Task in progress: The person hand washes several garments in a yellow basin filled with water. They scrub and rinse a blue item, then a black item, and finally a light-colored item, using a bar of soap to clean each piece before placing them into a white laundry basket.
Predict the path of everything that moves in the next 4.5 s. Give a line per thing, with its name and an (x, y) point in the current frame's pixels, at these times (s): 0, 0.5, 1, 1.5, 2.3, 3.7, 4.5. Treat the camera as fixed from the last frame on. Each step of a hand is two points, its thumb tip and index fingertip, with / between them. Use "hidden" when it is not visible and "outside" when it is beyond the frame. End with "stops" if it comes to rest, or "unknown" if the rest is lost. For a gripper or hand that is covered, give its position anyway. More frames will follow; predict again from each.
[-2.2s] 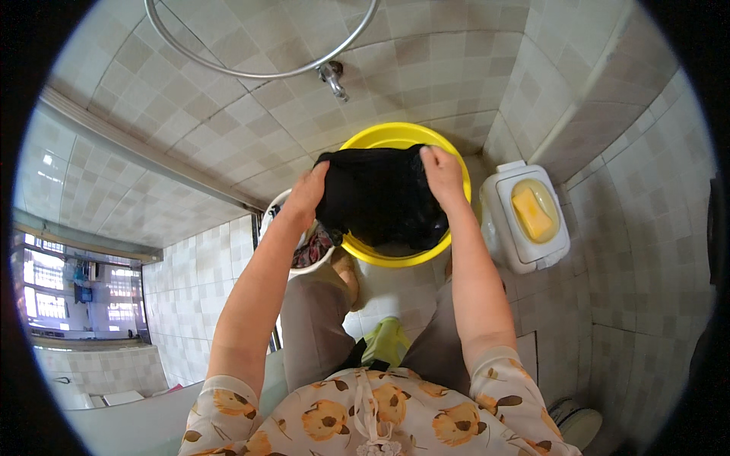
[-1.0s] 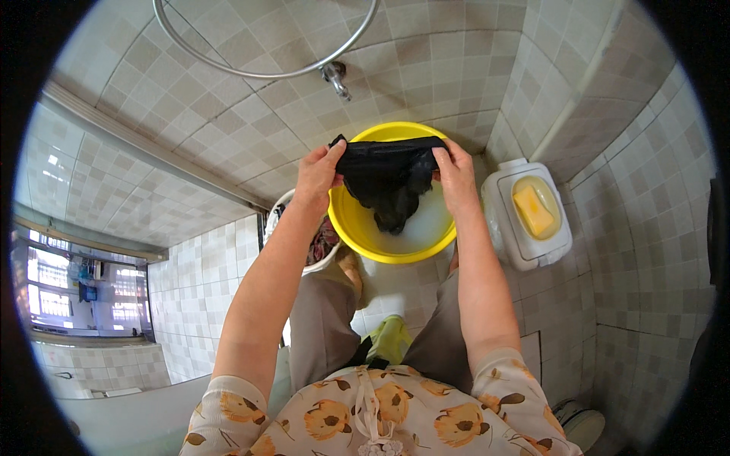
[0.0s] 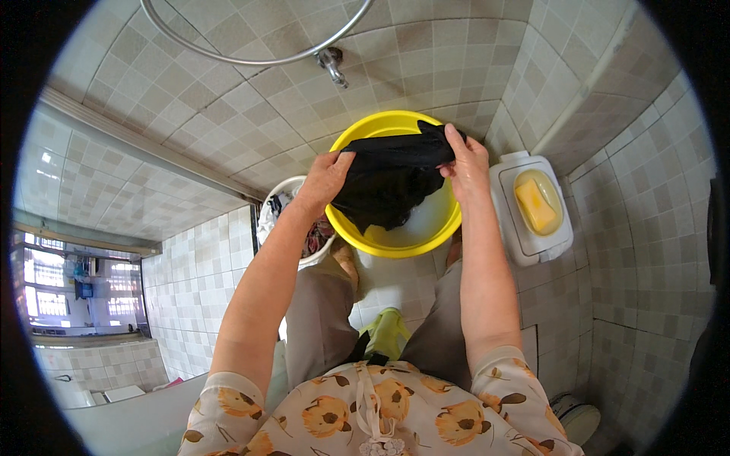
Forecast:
black garment: (388, 177) (345, 146) (382, 177) (407, 194) (376, 170) (362, 170) (353, 182)
left hand: (351, 152)/(357, 159) (306, 80)/(325, 86) (336, 132)/(334, 134) (376, 191)/(378, 196) (310, 124)/(324, 125) (324, 133)/(343, 128) (303, 141)/(325, 137)
right hand: (449, 128)/(441, 137) (370, 219)/(383, 201) (416, 162)/(408, 166) (431, 147)/(423, 153) (444, 137)/(451, 137) (401, 198)/(400, 190) (405, 161)/(402, 156)

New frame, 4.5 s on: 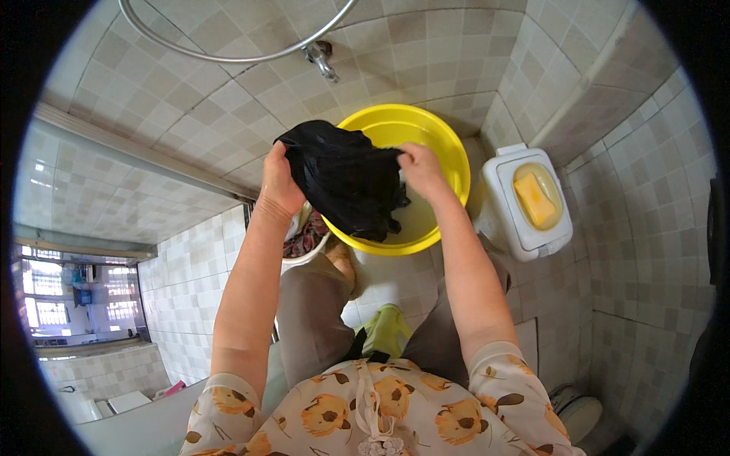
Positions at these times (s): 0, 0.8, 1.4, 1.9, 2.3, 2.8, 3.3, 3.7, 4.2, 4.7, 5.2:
black garment: (348, 179) (372, 190) (372, 187) (376, 176) (359, 187) (400, 191) (417, 174) (371, 169) (343, 175) (364, 182) (410, 174)
left hand: (295, 138)/(318, 133) (351, 158)/(359, 159) (353, 188)/(347, 175) (328, 158)/(339, 155) (323, 140)/(342, 141) (368, 195)/(365, 185) (363, 175)/(360, 182) (331, 115)/(341, 131) (303, 108)/(315, 122) (303, 127)/(316, 131) (362, 172)/(361, 167)
right hand: (401, 156)/(398, 150) (417, 181)/(424, 168) (430, 136)/(423, 138) (418, 148)/(423, 124) (390, 177)/(388, 169) (428, 132)/(411, 130) (468, 119)/(456, 120) (430, 151)/(430, 149) (373, 184)/(372, 191) (410, 170)/(408, 169) (484, 127)/(477, 130)

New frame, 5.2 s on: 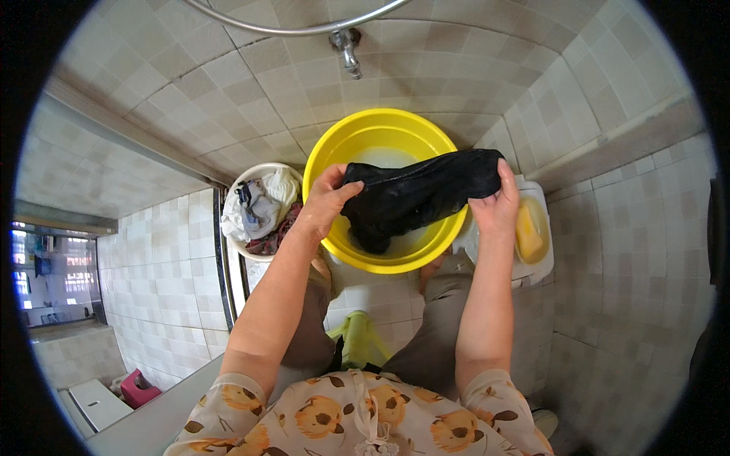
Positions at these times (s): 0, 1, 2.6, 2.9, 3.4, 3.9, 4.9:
black garment: (413, 194) (379, 181) (404, 184) (374, 173) (386, 162) (357, 203) (393, 181)
yellow soap bar: (528, 231) hidden hidden (422, 242) (388, 164) (329, 163) (414, 169)
left hand: (360, 182)/(358, 175) (360, 163)/(384, 158) (390, 159)/(404, 158) (363, 149)/(379, 142) (378, 156)/(403, 160) (362, 142)/(377, 150) (369, 157)/(386, 153)
right hand: (498, 160)/(491, 162) (495, 199)/(497, 182) (406, 175)/(402, 167) (413, 206)/(421, 182) (386, 177)/(373, 145) (326, 176)/(329, 145) (428, 185)/(423, 179)

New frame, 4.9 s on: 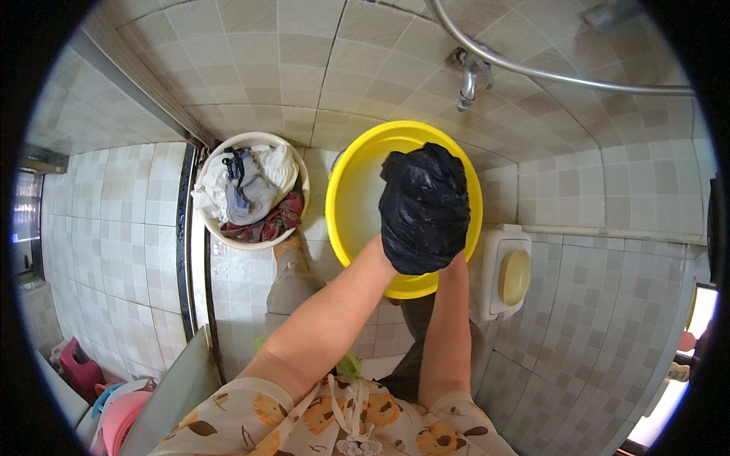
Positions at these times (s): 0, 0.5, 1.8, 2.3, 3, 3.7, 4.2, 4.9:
black garment: (424, 207) (454, 192) (400, 195) (427, 206) (457, 179) (418, 238) (420, 202) (476, 210)
yellow soap bar: (479, 222) (504, 235) (420, 211) (456, 234) (503, 212) (402, 170) (443, 209) (492, 262)
left hand: (427, 186)/(442, 186) (409, 179)/(417, 193) (418, 192)/(439, 191) (427, 188)/(438, 181) (421, 160)/(454, 181) (413, 167)/(436, 167) (399, 155)/(430, 157) (445, 180)/(460, 199)
right hand: (448, 216)/(439, 206) (502, 192)/(508, 173) (410, 204)/(432, 176) (470, 175)/(460, 164) (483, 197)/(497, 177) (384, 167)/(406, 144) (461, 192)/(439, 186) (525, 216)/(517, 194)

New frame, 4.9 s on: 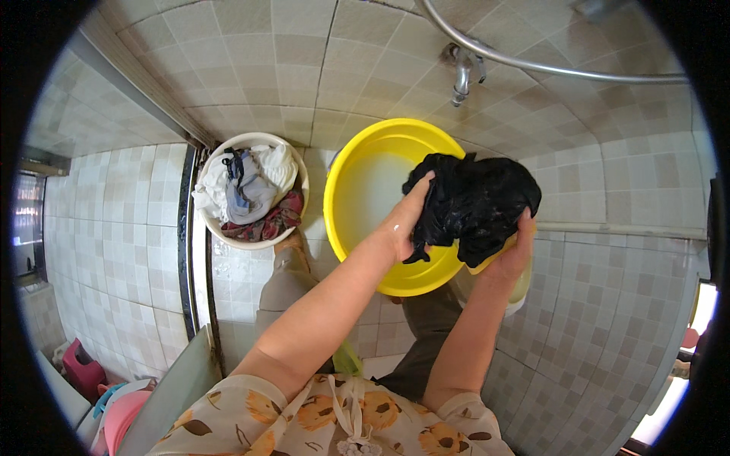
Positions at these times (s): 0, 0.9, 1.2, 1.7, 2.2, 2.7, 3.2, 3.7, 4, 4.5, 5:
black garment: (471, 205) (412, 208) (436, 209) (437, 196) (419, 230) (431, 216) (427, 225) (458, 212) (451, 210) (431, 209) (430, 214)
yellow soap bar: (489, 258) (471, 260) (466, 261) (441, 240) (430, 178) (535, 264) (528, 268) (520, 274) (515, 278) stops
left hand: (439, 176)/(455, 195) (410, 171)/(432, 174) (432, 161)/(445, 169) (419, 160)/(458, 174) (424, 182)/(440, 177) (442, 194)/(435, 189) (446, 211)/(438, 206) (439, 184)/(447, 194) (422, 168)/(455, 190) (420, 185)/(435, 194) (423, 186)/(435, 193)
right hand: (521, 210)/(514, 188) (435, 154)/(428, 146) (475, 213)/(475, 193) (424, 245)/(428, 219) (411, 179)/(425, 151) (525, 260)/(531, 254) (503, 227)/(504, 219) (499, 182)/(498, 173) (464, 217)/(473, 201) (444, 180)/(454, 172) (463, 174)/(463, 180)

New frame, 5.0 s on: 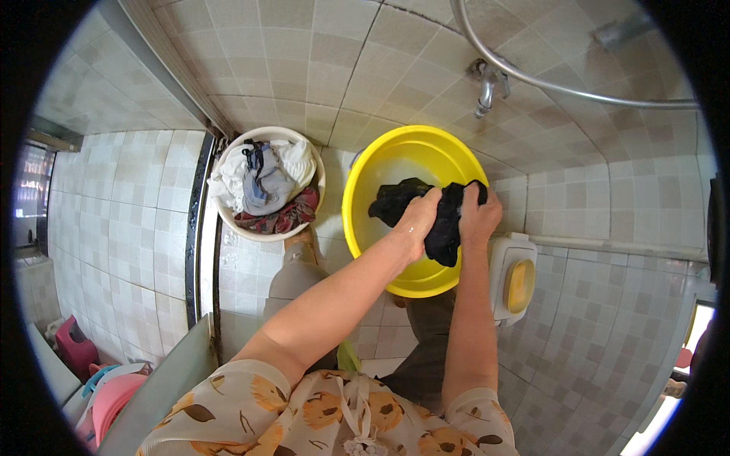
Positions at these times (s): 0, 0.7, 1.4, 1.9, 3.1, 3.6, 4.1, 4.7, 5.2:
black garment: (443, 219) (448, 228) (427, 221) (416, 237) (451, 230) (427, 208) (438, 200) (409, 205) (450, 209)
left hand: (438, 192)/(449, 200) (446, 199)/(456, 207) (474, 254)/(478, 229) (409, 188)/(400, 191) (443, 191)/(421, 181) (413, 189)/(426, 191) (417, 186)/(432, 188) (454, 198)/(448, 187) (430, 189)/(411, 184)
right hand: (477, 183)/(476, 190) (472, 196)/(467, 197) (473, 215)/(463, 210) (420, 264)/(424, 246) (473, 234)/(472, 224) (432, 217)/(442, 205) (452, 201)/(460, 192) (446, 238)/(455, 213) (488, 212)/(475, 197)

